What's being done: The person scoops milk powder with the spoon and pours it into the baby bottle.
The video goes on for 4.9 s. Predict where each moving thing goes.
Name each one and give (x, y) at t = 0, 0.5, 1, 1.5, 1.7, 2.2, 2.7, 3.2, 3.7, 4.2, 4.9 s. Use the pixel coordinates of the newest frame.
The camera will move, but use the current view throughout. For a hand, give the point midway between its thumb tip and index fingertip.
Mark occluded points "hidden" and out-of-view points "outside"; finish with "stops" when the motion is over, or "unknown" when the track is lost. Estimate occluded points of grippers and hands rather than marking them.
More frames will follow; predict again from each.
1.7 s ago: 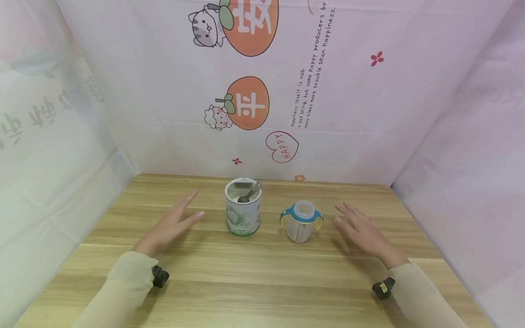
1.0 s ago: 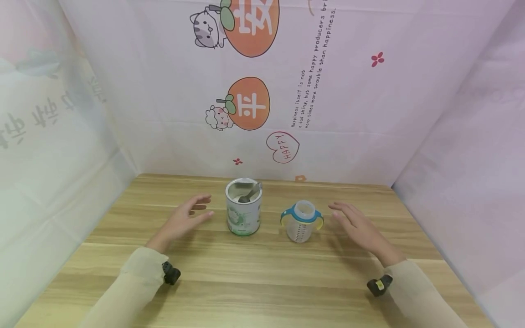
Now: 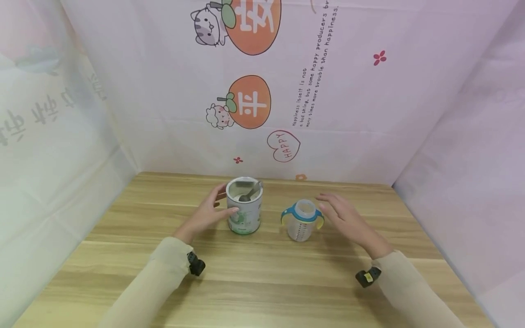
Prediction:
left hand: (239, 195) (246, 194) stops
right hand: (324, 201) (317, 198) (308, 196) (292, 190) (286, 187) (273, 182) (267, 182) (263, 186) (260, 187) (258, 186) (255, 188)

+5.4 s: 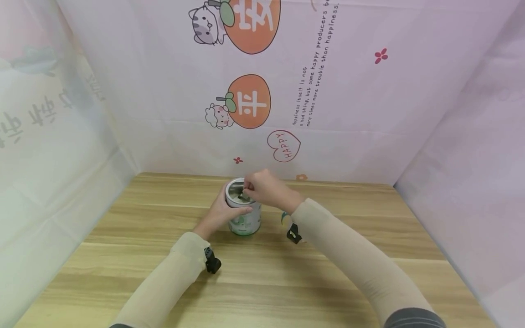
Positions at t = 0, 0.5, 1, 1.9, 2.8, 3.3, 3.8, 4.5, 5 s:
metal measuring spoon: (245, 194) (244, 195) (243, 192) (251, 187) (256, 185) (257, 185) (264, 183) (283, 181) (300, 184)
right hand: (250, 192) (250, 193) (251, 188) (264, 181) (272, 181) (274, 180) (281, 177) (301, 176) (317, 179)

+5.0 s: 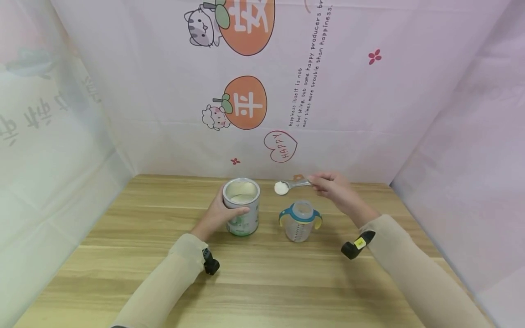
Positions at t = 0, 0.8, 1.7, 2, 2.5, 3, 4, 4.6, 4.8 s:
metal measuring spoon: (296, 184) (318, 193) (319, 199) (319, 200) (317, 204) (315, 207) (313, 212) (316, 208) (315, 206)
right hand: (314, 179) (335, 189) (336, 193) (334, 195) (330, 201) (326, 209) (321, 220) (326, 210) (327, 208)

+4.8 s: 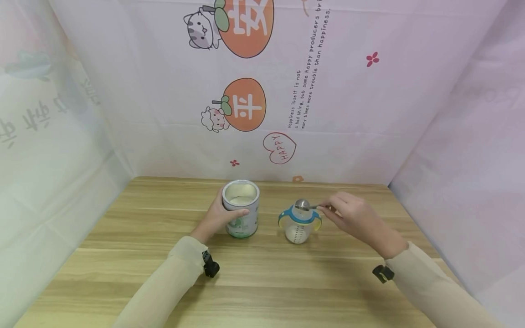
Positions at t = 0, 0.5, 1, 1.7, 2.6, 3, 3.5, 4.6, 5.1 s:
metal measuring spoon: (314, 207) (316, 198) (308, 194) (283, 187) (256, 183) (251, 185) (245, 191) (238, 198) (239, 196)
right hand: (326, 209) (332, 197) (325, 189) (299, 181) (270, 178) (262, 180) (253, 186) (242, 198) (246, 191)

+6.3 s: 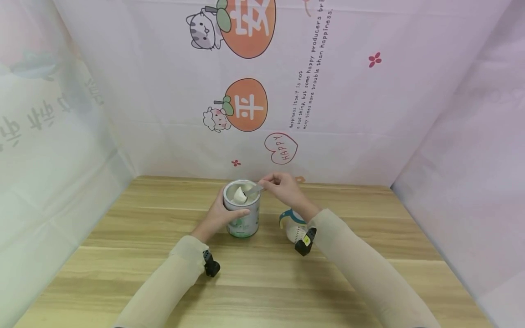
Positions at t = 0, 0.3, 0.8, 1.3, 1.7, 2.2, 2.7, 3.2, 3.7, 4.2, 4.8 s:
metal measuring spoon: (253, 190) (253, 192) (254, 190) (257, 187) (258, 185) (264, 182) (276, 183) (291, 185) (307, 192) (317, 196) (320, 199)
right hand: (266, 184) (267, 184) (269, 183) (272, 180) (274, 178) (280, 176) (292, 176) (307, 179) (324, 188) (333, 191) (337, 193)

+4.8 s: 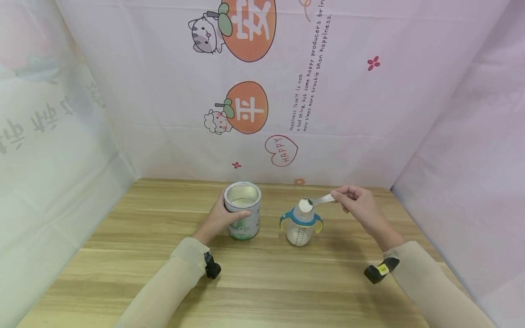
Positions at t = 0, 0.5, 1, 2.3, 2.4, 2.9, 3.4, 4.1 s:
metal measuring spoon: (320, 200) (318, 202) (318, 205) (316, 213) (316, 213) (314, 214) (317, 211) (320, 203)
right hand: (337, 194) (335, 197) (333, 202) (324, 218) (324, 218) (323, 219) (328, 214) (337, 203)

